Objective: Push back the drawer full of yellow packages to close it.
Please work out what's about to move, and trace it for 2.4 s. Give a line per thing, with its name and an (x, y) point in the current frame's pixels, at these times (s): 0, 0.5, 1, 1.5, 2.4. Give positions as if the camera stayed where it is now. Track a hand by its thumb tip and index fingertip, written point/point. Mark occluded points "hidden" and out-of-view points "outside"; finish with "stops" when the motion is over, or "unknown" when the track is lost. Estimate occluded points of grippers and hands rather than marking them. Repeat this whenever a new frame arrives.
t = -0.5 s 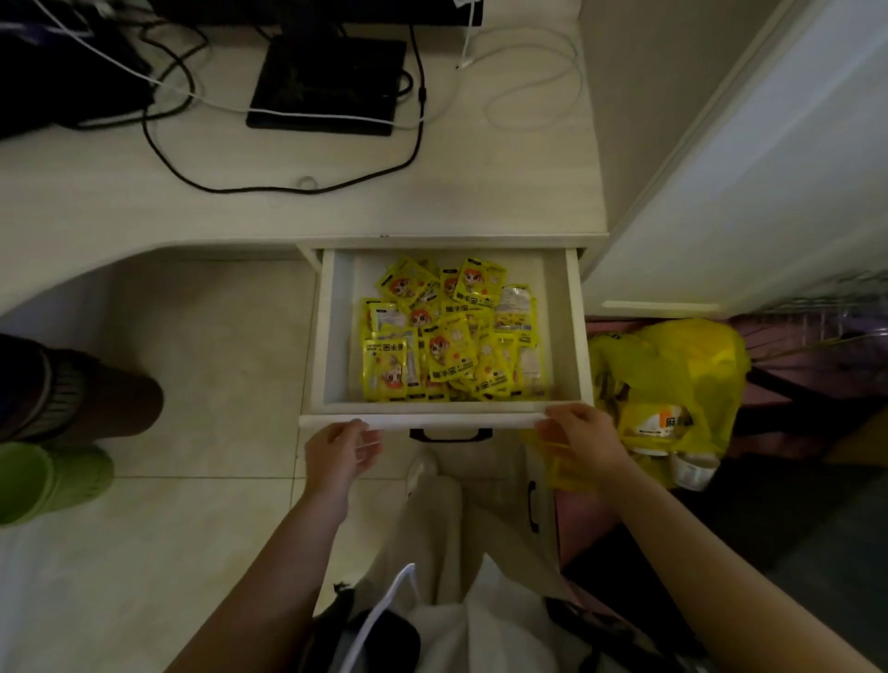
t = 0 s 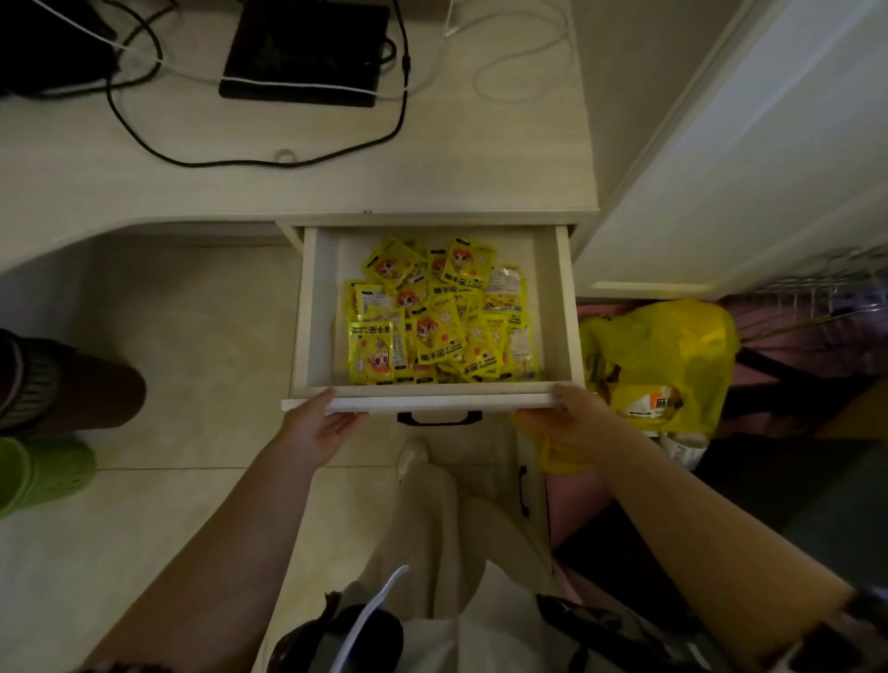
white drawer with black handle and yellow packets: (433, 322) (435, 299) (434, 261) (433, 247) (430, 231)
left hand: (342, 394)/(346, 398) (344, 368)/(342, 368) (346, 295)/(348, 299) (351, 252)/(350, 249) (355, 238)/(334, 234)
right hand: (548, 389)/(550, 393) (541, 363)/(548, 369) (532, 291)/(534, 302) (523, 254)/(524, 257) (523, 236)/(522, 233)

